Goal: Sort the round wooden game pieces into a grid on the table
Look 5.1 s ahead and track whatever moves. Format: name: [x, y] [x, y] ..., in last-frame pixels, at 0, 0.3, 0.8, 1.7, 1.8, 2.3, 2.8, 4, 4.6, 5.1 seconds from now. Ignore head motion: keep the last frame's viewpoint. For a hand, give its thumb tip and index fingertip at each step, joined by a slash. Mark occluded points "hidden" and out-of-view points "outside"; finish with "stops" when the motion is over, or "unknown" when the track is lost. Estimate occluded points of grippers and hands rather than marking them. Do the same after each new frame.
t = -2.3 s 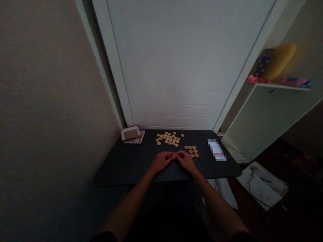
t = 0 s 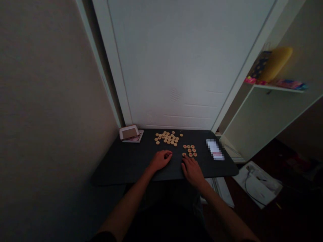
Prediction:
left hand: [172, 156]/[173, 154] [172, 156]/[173, 155] [172, 156]/[173, 155] [165, 148]/[166, 142] [165, 150]/[166, 144] [168, 158]/[171, 156] [173, 156]/[173, 154] [174, 161]/[174, 155] [173, 159]/[174, 155] [173, 158]/[173, 153]
right hand: [184, 165]/[182, 160] [183, 162]/[181, 157] [181, 161]/[182, 157] [182, 162]/[180, 159] [182, 163]/[180, 160] [173, 160]/[171, 158] [174, 157]/[173, 154] [174, 155]/[175, 156] [175, 155]/[174, 155] [175, 156]/[173, 154]

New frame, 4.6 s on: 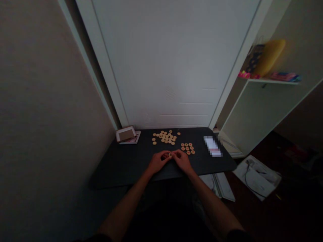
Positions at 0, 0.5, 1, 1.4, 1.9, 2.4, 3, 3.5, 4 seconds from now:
right hand: [173, 154]/[171, 154] [172, 155]/[170, 153] [174, 159]/[167, 152] [174, 160]/[168, 151] [175, 160]/[167, 152] [172, 155]/[171, 151] stops

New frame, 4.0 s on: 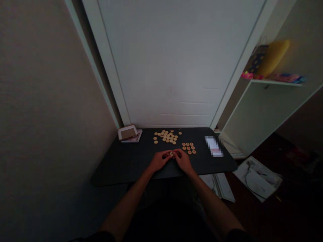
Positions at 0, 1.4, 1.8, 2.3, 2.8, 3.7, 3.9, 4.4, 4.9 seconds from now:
round wooden game piece: [172, 154] [174, 153] [177, 155] [180, 156] [181, 156] [183, 153] stops
left hand: [172, 157]/[173, 152] [171, 157]/[174, 154] [171, 157]/[173, 155] [171, 157]/[173, 155] [171, 157]/[173, 155] [171, 157]/[172, 155] [171, 157]/[173, 155] [171, 155]/[172, 156] [167, 148]/[168, 143]
right hand: [174, 153]/[173, 153] [175, 153]/[174, 152] [177, 158]/[176, 153] [181, 159]/[179, 154] [182, 158]/[180, 155] [185, 162]/[182, 154] [185, 161]/[182, 153] [186, 160]/[183, 153] [187, 161]/[184, 155]

